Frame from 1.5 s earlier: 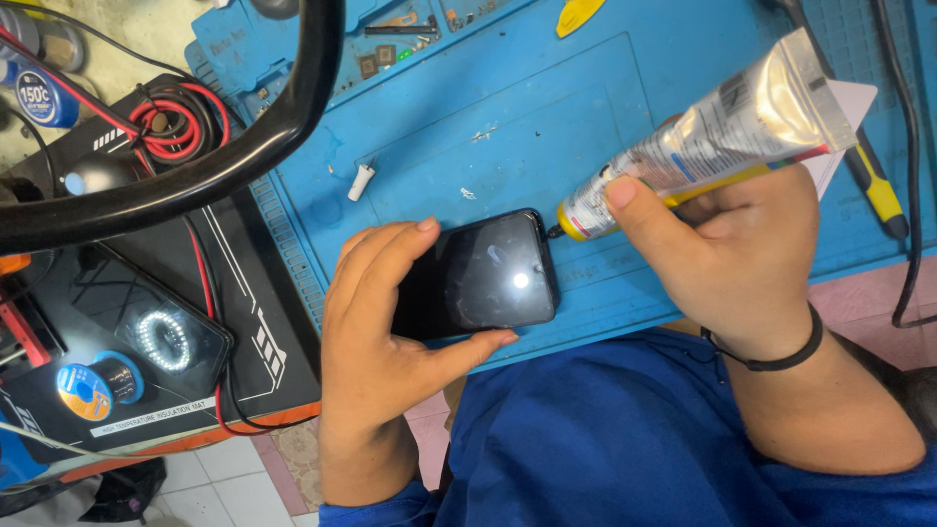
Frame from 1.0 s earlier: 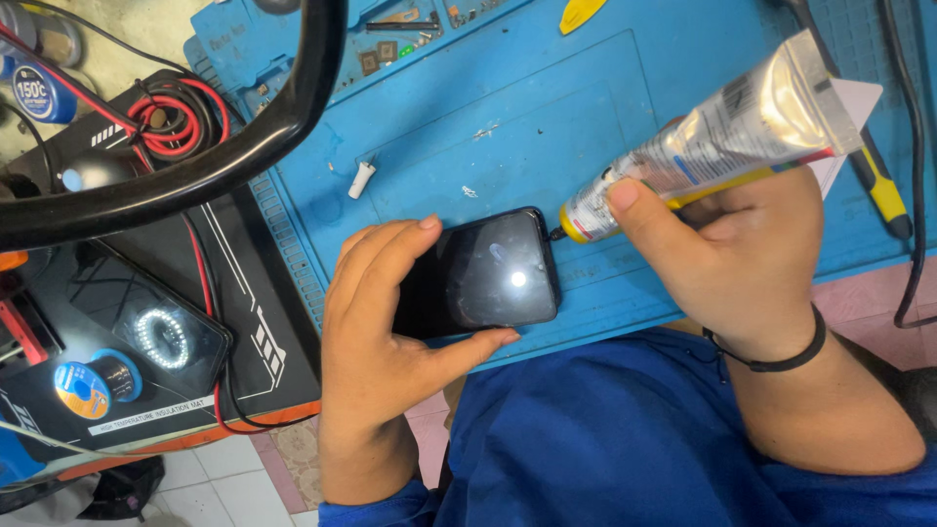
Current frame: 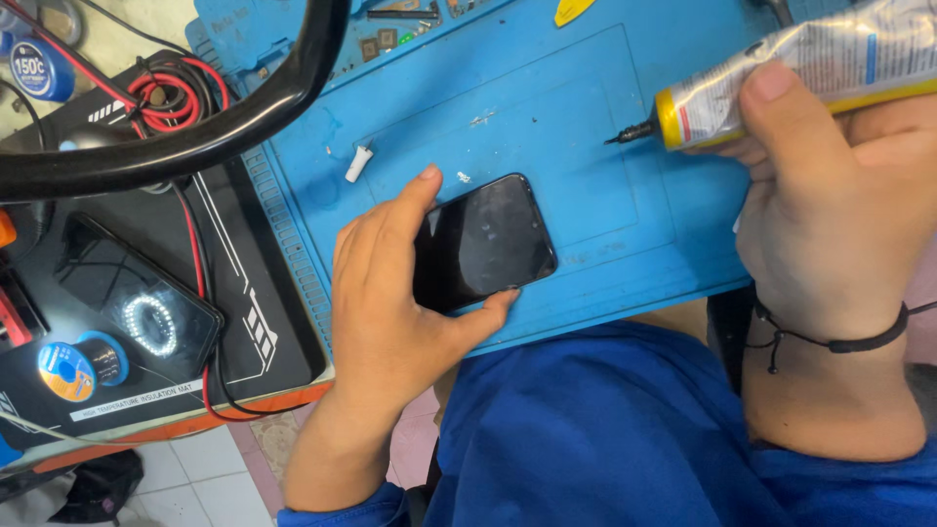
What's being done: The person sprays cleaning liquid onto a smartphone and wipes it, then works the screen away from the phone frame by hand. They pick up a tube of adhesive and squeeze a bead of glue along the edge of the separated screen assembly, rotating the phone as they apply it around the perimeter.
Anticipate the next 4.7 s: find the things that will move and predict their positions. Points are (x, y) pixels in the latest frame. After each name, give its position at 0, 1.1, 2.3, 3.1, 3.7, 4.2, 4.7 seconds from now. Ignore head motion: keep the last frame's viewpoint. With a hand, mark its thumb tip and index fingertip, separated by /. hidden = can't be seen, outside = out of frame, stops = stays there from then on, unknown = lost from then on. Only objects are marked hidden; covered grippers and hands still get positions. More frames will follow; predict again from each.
black smartphone with loosened screen: (474, 246) (470, 205) (442, 217) (431, 221) (426, 224) (424, 226) (392, 212)
yellow and silver T-7000 adhesive tube: (813, 70) (733, 110) (712, 126) (704, 154) hidden hidden (664, 150)
left hand: (500, 294)/(434, 173) (512, 251)/(389, 140) (493, 262)/(377, 162) (477, 273)/(363, 171) unknown
right hand: (758, 94)/(754, 84) (638, 153)/(653, 147) (621, 160)/(643, 158) (626, 172)/(665, 169) unknown

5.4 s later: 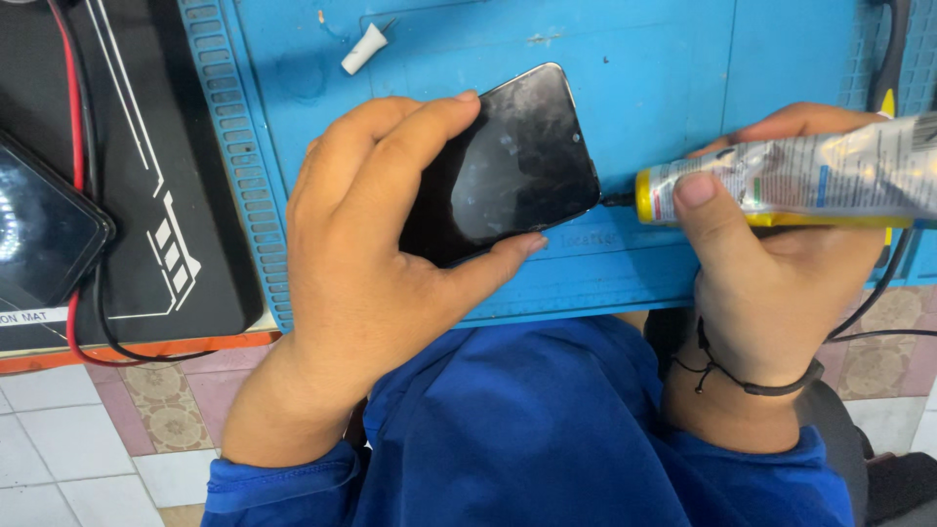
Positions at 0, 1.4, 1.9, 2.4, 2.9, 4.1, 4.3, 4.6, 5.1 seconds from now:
black smartphone with loosened screen: (490, 170) (587, 191) (621, 164) (565, 130) (539, 129) (540, 146) (547, 147) (568, 147) (581, 166)
yellow and silver T-7000 adhesive tube: (802, 179) (933, 178) outside (873, 154) (854, 156) (841, 195) (845, 235) (868, 213) (855, 174)
left hand: (525, 240)/(464, 117) (599, 245)/(575, 96) (652, 218)/(571, 89) (604, 189)/(508, 60) (584, 187)/(490, 63) (585, 205)/(493, 81) (581, 212)/(492, 78) (576, 221)/(506, 29) (579, 236)/(515, 38)
right hand: (681, 183)/(762, 150) outside (900, 167)/outside (787, 125)/(852, 107) (762, 137)/(824, 119) (751, 165)/(798, 155) (764, 198)/(822, 185) (860, 184)/(873, 153) (916, 192)/(854, 132)

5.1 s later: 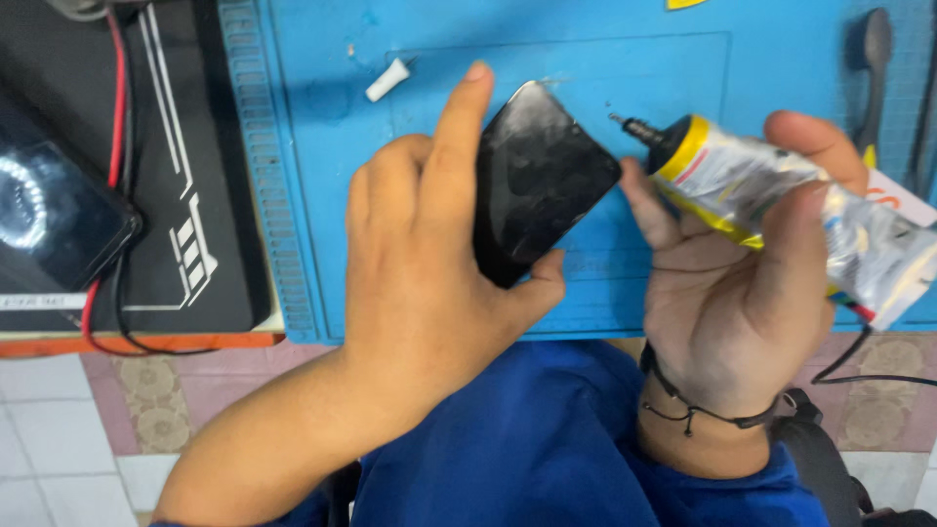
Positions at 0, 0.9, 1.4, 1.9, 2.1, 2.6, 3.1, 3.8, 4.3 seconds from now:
black smartphone with loosened screen: (536, 184) (548, 263) (547, 268) (546, 273) (545, 275) (539, 259) (525, 273) (500, 270) (491, 214)
yellow and silver T-7000 adhesive tube: (788, 211) (717, 276) (717, 276) (717, 276) (717, 276) (717, 276) (717, 276) (717, 276) (700, 218)
left hand: (539, 249)/(474, 74) (557, 301)/(500, 229) unknown
right hand: (817, 224)/(773, 172) (725, 428)/(678, 321) (634, 398)/(616, 355) (605, 299)/(620, 263) (580, 309)/(597, 275) (684, 490)/(659, 450) (647, 256)/(635, 232) (708, 250)/(678, 226) (744, 250)/(676, 224)

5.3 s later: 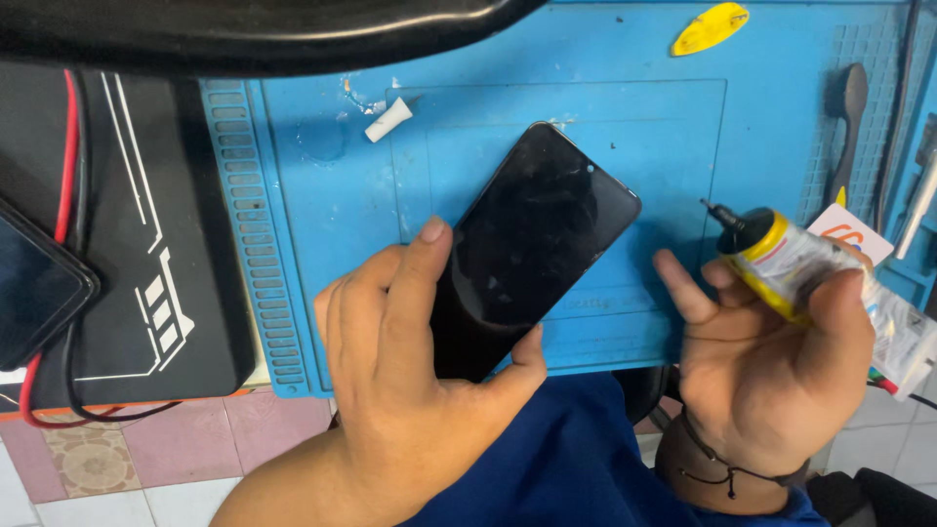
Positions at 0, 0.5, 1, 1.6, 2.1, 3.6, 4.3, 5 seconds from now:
black smartphone with loosened screen: (524, 249) (546, 241) (532, 222) (532, 218) (530, 228) (526, 237) (530, 242) (537, 248)
yellow and silver T-7000 adhesive tube: (827, 290) (803, 234) (816, 255) (812, 252) (799, 268) (796, 266) (791, 270) (787, 278)
left hand: (521, 323)/(432, 223) (559, 316)/(454, 226) (551, 299)/(439, 202) (545, 293)/(437, 200) (549, 301)/(438, 212) (546, 301)/(372, 238) (554, 305)/(386, 243) (558, 310)/(398, 245)
right hand: (867, 297)/(815, 256) (892, 252)/(804, 195) (761, 229)/(794, 219) (743, 221)/(782, 208) (731, 237)/(763, 227) (726, 245)/(762, 234) (719, 252)/(755, 238) (717, 259)/(752, 247)

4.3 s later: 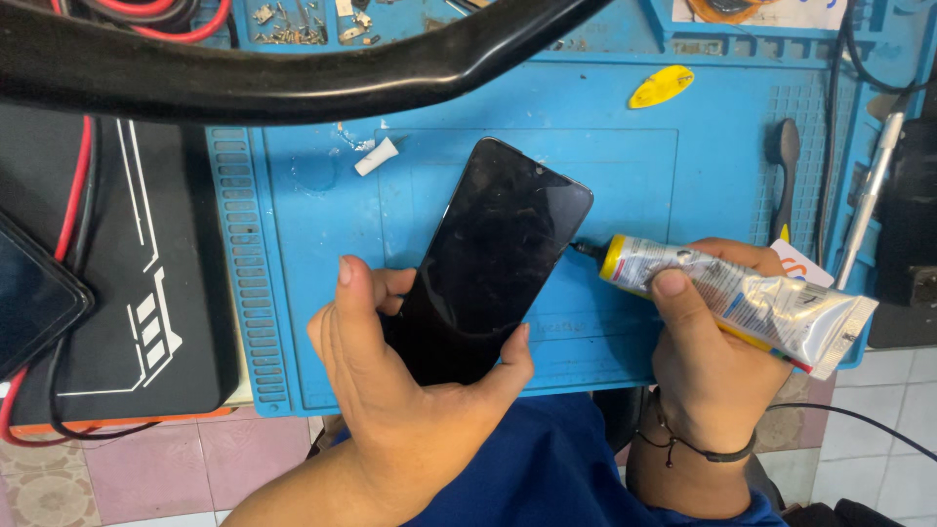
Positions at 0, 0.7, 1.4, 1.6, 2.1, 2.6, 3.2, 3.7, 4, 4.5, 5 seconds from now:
black smartphone with loosened screen: (483, 263) (490, 269) (492, 270) (493, 272) (495, 273) (496, 272) (495, 276) stops
yellow and silver T-7000 adhesive tube: (732, 296) (730, 304) (737, 298) (739, 300) (730, 303) (721, 311) (723, 318) (720, 325) stops
left hand: (511, 324)/(344, 260) (515, 328)/(355, 262) (517, 328)/(361, 267) (517, 328)/(361, 269) (519, 330)/(366, 268) (518, 327)/(368, 268) (516, 331)/(367, 274) (516, 333)/(371, 281) stops
right hand: (664, 278)/(696, 265) (662, 284)/(694, 274) (671, 282)/(702, 273) (669, 285)/(699, 274) (665, 282)/(696, 272) (654, 296)/(684, 284) (652, 302)/(680, 293) (649, 309)/(679, 298) (647, 316)/(678, 303) (642, 321)/(672, 303) (647, 311)/(677, 300)

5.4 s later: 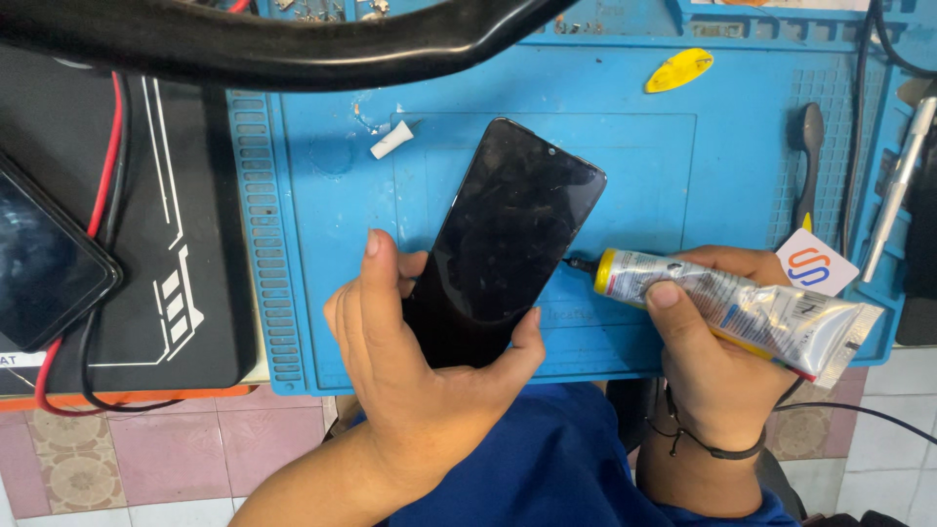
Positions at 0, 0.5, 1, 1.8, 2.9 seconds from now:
black smartphone with loosened screen: (499, 246) (501, 245) (503, 252) (506, 263) (567, 308)
yellow and silver T-7000 adhesive tube: (733, 305) (741, 297) (738, 302) (773, 301) (816, 346)
right hand: (660, 281)/(694, 273) (668, 275)/(702, 270) (663, 279)/(698, 272) (737, 302)/(722, 280) (798, 345)/(778, 325)

